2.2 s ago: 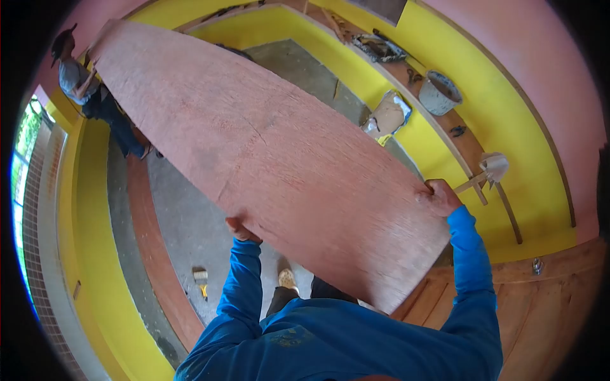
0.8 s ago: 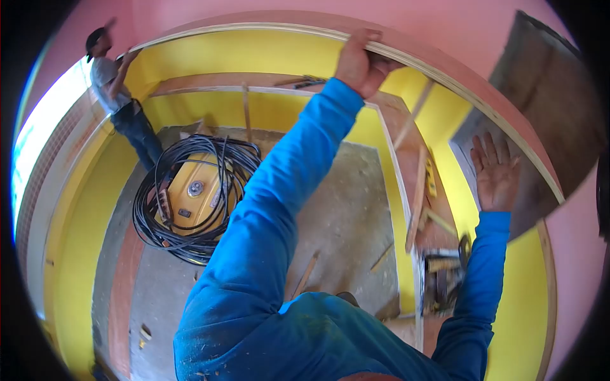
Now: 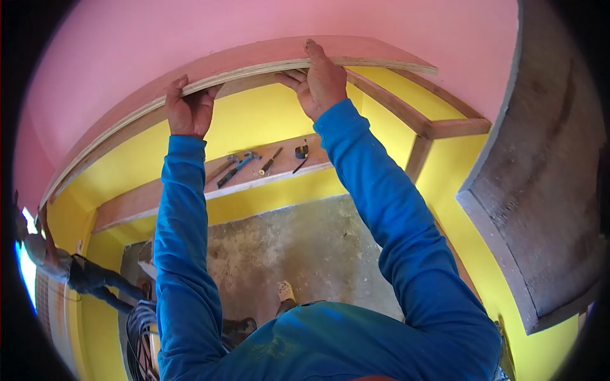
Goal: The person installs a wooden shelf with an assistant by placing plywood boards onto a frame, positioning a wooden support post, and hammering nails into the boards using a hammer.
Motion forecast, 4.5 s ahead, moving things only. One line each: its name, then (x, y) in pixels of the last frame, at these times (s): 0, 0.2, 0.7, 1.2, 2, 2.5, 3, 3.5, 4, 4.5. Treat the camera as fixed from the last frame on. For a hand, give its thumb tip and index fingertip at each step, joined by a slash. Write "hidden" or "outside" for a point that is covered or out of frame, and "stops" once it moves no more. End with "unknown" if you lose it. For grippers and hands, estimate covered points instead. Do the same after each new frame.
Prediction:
long plywood board: (195, 78) (199, 69) (220, 57) (254, 55) (257, 52) (255, 57) (253, 61) (193, 86) (164, 97) (154, 103)
left hand: (182, 78)/(187, 77) (201, 57)/(214, 54) (175, 71)/(176, 71) (217, 61)/(218, 61) (214, 65)/(215, 64) (226, 63)/(230, 63) (223, 78)/(223, 70) (220, 80)/(223, 75) (183, 91)/(175, 89) (180, 92)/(173, 94)
right hand: (309, 42)/(302, 43) (300, 38)/(297, 38) (316, 38)/(316, 38) (331, 60)/(335, 60) (333, 50)/(334, 49) (345, 60)/(348, 58) (339, 48)/(354, 52) (331, 59)/(331, 57) (337, 52)/(341, 51) (317, 58)/(318, 54)

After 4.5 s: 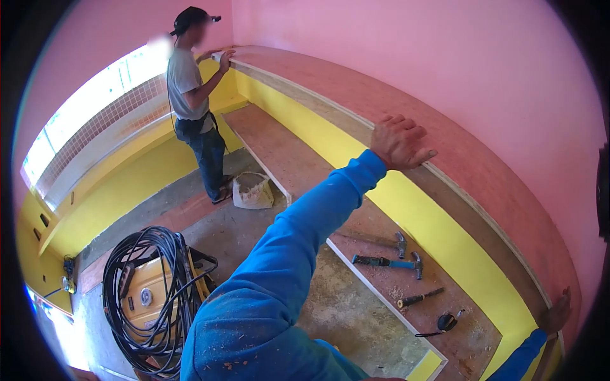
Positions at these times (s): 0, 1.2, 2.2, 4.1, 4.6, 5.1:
long plywood board: (381, 105) (432, 138) (482, 181) (483, 163) stops
left hand: (434, 152)/(421, 134) (413, 151)/(414, 143) (406, 147)/(413, 145) (290, 330)/(287, 328) (295, 288)/(294, 286) (236, 298)/(234, 297)
right hand: (563, 298)/(568, 288) (517, 250)/(539, 236) (558, 328)/(557, 316) (397, 345)/(404, 338) (325, 320)/(321, 288) (274, 205)/(272, 182)

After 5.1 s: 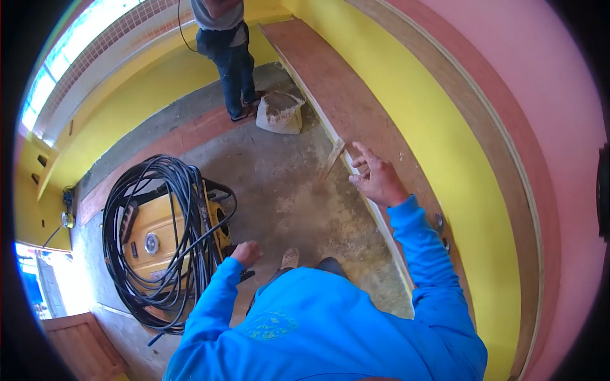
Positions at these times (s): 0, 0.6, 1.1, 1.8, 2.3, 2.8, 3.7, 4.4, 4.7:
wooden support post: outside outside outside outside outside outside outside (358, 286) (339, 148)
left hand: (261, 256)/(258, 252) (269, 252)/(265, 253) (278, 254)/(274, 254) (285, 368)/(297, 360) (289, 371)/(293, 366) outside outside (295, 286)/(332, 265) (304, 91)/(327, 89)
right hand: (354, 179)/(356, 146) (383, 58)/(402, 42) (383, 54)/(396, 39) (255, 305)/(247, 299) (226, 362)/(227, 356) (210, 377)/(209, 374) outside (381, 334)/(395, 321) (352, 270)/(346, 242)

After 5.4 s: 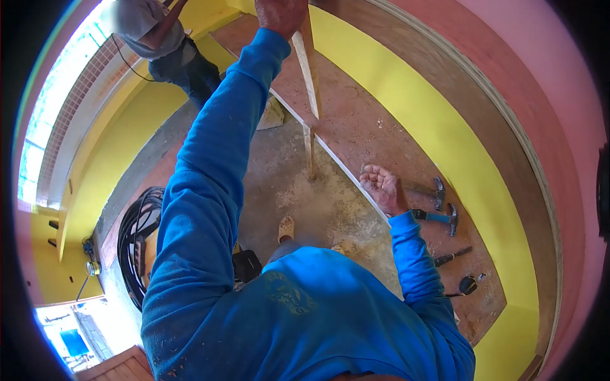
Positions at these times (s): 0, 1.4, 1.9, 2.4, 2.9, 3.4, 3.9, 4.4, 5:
wooden support post: (301, 38) outside (264, 13) (296, 112) (343, 123) (326, 116) (333, 125) stops
left hand: outside (294, 21)/(281, 13) (277, 15)/(262, 12) (287, 97)/(287, 93) (278, 231)/(275, 223) (269, 288)/(264, 284) (255, 345)/(274, 342) outside outside
right hand: (362, 181)/(365, 169) (275, 4)/(283, 4) (277, 32)/(298, 14) (346, 186)/(356, 180) (357, 182)/(368, 172) (339, 157)/(346, 142) (285, 242)/(284, 223) (267, 275)/(267, 269) (252, 367)/(249, 361)

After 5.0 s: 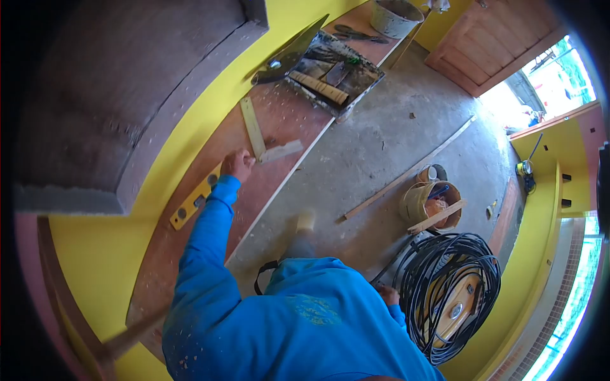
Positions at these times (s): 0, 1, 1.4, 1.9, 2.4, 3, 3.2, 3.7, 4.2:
left hand: (252, 159)/(247, 157) (294, 144)/(287, 148) (276, 88)/(272, 86) (286, 204)/(282, 205) (311, 355)/(311, 354) outside outside outside outside
right hand: (376, 291)/(378, 291) (359, 72)/(365, 74) (362, 61)/(365, 63) (306, 115)/(301, 116) (271, 297)/(269, 295) (238, 320)/(238, 317) (230, 325)/(231, 322) outside outside

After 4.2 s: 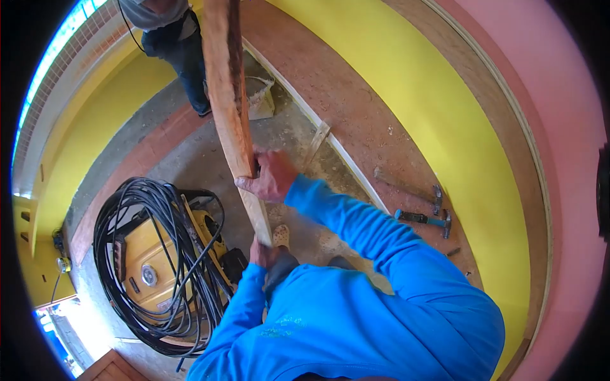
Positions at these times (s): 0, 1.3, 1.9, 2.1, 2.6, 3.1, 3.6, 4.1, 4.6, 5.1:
wooden support post: (236, 138) (369, 64) (386, 48) (397, 51) (433, 37) (437, 30) (408, 48) (398, 94) (375, 169) (449, 247)
small orange pencil: hidden hidden hidden (171, 126) (392, 40) (311, 60) (162, 144) hidden hidden hidden
left hand: (279, 244)/(270, 229) (352, 110)/(347, 91) unknown
right hand: (244, 178)/(249, 161) (365, 65)/(380, 62) (367, 67)/(381, 59) (368, 69)/(379, 63) stops

